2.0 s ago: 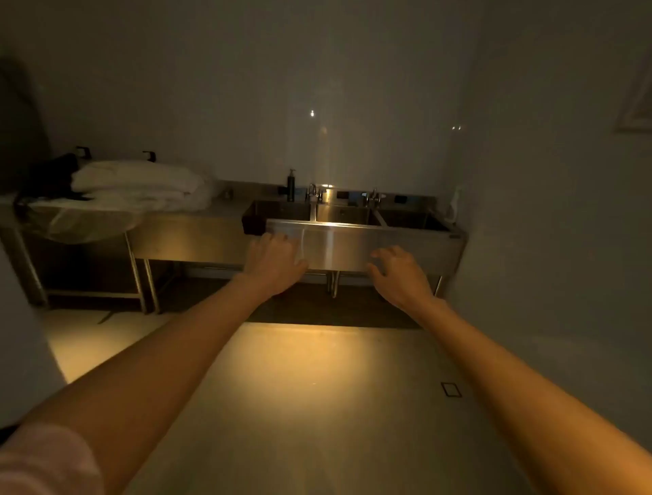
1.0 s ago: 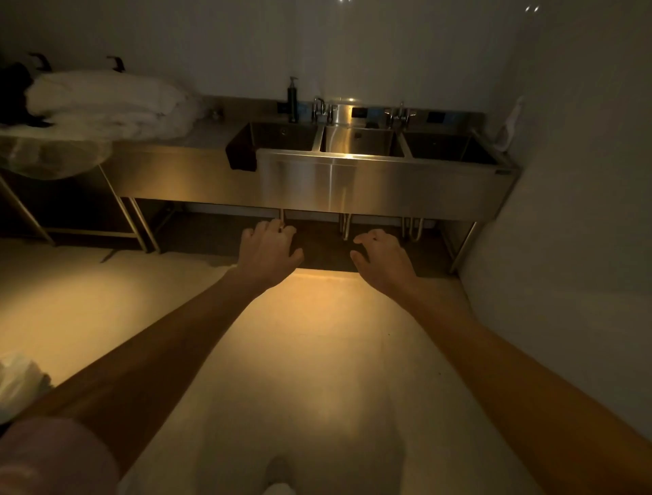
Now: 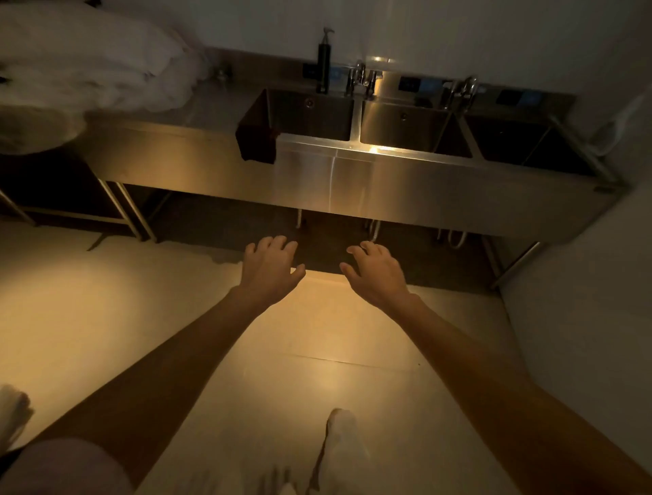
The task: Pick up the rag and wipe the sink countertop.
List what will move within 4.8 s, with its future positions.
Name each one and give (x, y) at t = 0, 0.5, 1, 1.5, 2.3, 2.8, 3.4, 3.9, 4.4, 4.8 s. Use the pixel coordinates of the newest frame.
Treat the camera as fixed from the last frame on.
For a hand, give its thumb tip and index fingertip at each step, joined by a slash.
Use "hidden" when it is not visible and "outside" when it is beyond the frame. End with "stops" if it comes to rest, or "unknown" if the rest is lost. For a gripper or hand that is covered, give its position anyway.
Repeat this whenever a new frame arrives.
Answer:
left hand: (304, 261)/(295, 239) (299, 192)/(290, 178) (271, 177)/(263, 170) (232, 137)/(225, 137) (244, 106)/(239, 106) (256, 100)/(255, 98) (253, 106)/(258, 104) (250, 112)/(258, 109) (241, 116)/(248, 113) (237, 113)/(245, 110)
right hand: (343, 262)/(350, 245) (332, 188)/(336, 180) (301, 174)/(305, 171) (260, 140)/(267, 137) (272, 108)/(276, 106) (279, 107)/(283, 105) (264, 113)/(274, 110) (243, 129)/(258, 125) (245, 129)/(254, 127) (247, 134)/(251, 128)

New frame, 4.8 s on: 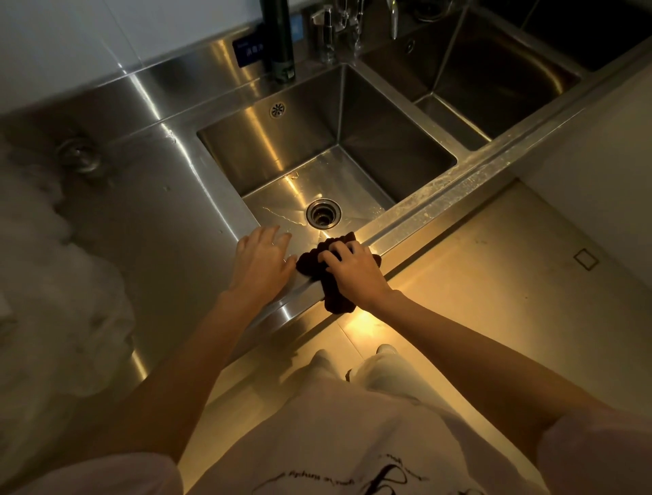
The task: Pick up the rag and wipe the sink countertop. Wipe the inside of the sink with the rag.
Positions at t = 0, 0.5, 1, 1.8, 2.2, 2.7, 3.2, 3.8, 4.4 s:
dark brown rag: (337, 270) (347, 245) (487, 193) outside (630, 98) (553, 60) (524, 33) (466, 100) (442, 134)
left hand: (293, 256)/(287, 233) (310, 217)/(304, 194) (457, 164)/(454, 136) (618, 137)/(612, 114) (575, 81)/(567, 66) (504, 68)/(493, 60) (494, 51)/(469, 60) (455, 101)/(437, 104) (424, 99)/(410, 106)
right hand: (332, 273)/(323, 255) (359, 233)/(356, 213) (522, 176)/(524, 157) outside outside (585, 31)/(583, 17) (546, 5)/outside (478, 78)/(471, 74) (450, 116)/(440, 119)

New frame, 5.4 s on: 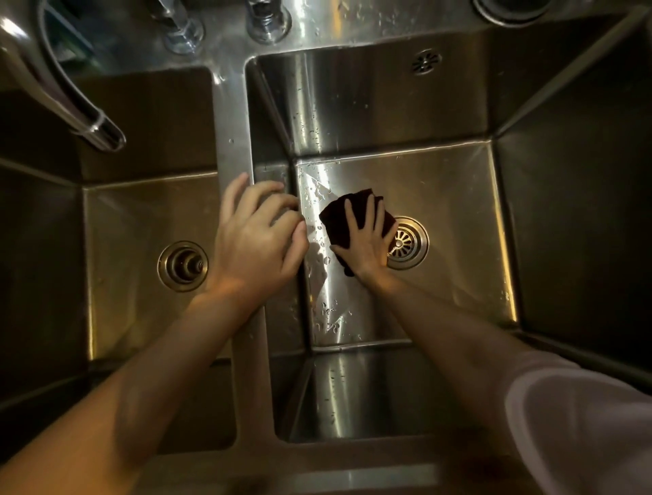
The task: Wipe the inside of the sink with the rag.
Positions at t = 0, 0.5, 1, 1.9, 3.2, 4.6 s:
dark brown rag: (357, 227) (354, 198) (357, 212) (325, 191) (326, 198) (349, 280)
left hand: (297, 215)/(292, 218) (304, 220)/(300, 222) (305, 222)/(301, 226) (305, 221)/(304, 226) (304, 220)/(303, 223) (313, 226)/(311, 217)
right hand: (332, 246)/(351, 203) (350, 204)/(355, 173) (356, 222)/(355, 194) (308, 203)/(315, 179) (311, 203)/(311, 186) (347, 284)/(334, 276)

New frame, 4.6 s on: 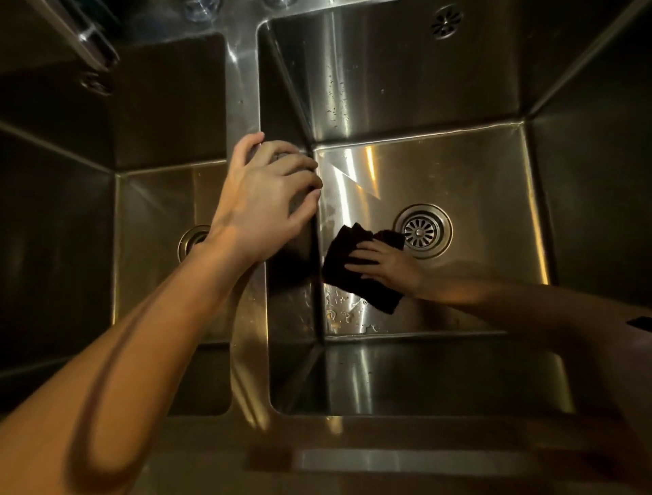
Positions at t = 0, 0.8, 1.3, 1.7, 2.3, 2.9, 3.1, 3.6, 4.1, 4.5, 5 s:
dark brown rag: (365, 267) (375, 267) (380, 295) (367, 286) (369, 276) (379, 290) (362, 268) (354, 232) (366, 206) (356, 181) (410, 183)
right hand: (362, 271)/(349, 263) (373, 265)/(360, 257) (372, 298)/(360, 293) (358, 292)/(344, 284) (361, 277)/(348, 269) (372, 293)/(363, 291) (354, 273)/(346, 268) (348, 231)/(338, 222) (361, 202)/(357, 192) (345, 168)/(343, 159) (412, 176)/(416, 167)

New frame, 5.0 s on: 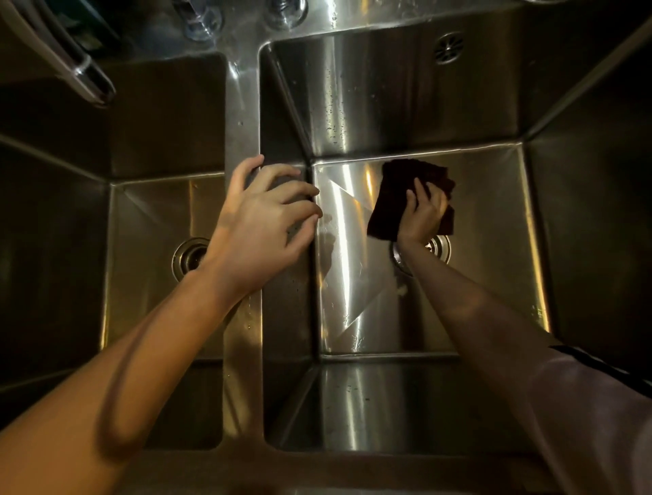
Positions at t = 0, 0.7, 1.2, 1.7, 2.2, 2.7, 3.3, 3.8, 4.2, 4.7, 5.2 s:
dark brown rag: (410, 200) (427, 200) (405, 192) (407, 209) (383, 199) (443, 205) (465, 194) (474, 184) (462, 205) (480, 210) (486, 225)
right hand: (411, 194)/(416, 184) (429, 193)/(432, 184) (409, 170)/(409, 163) (406, 201)/(411, 193) (386, 180)/(385, 169) (443, 201)/(453, 193) (471, 187)/(476, 176) (486, 168)/(484, 157) (468, 195)/(470, 187) (493, 209)/(500, 201) (502, 219)/(508, 209)

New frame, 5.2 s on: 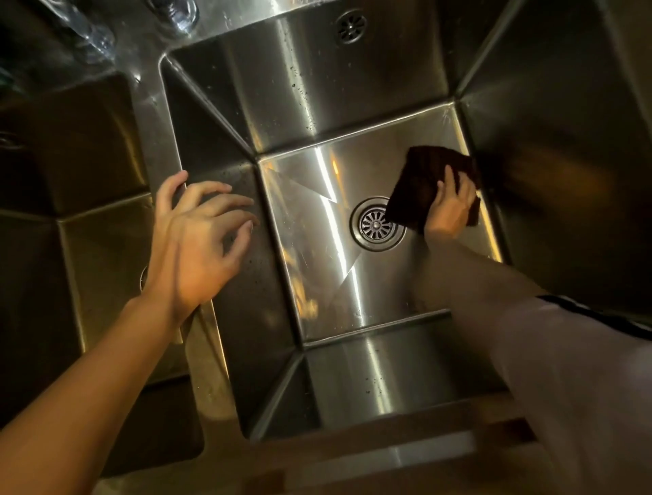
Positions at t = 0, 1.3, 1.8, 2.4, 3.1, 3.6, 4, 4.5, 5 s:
dark brown rag: (434, 189) hidden hidden (422, 260) (438, 265) (459, 262) (379, 283) (367, 281) (357, 284)

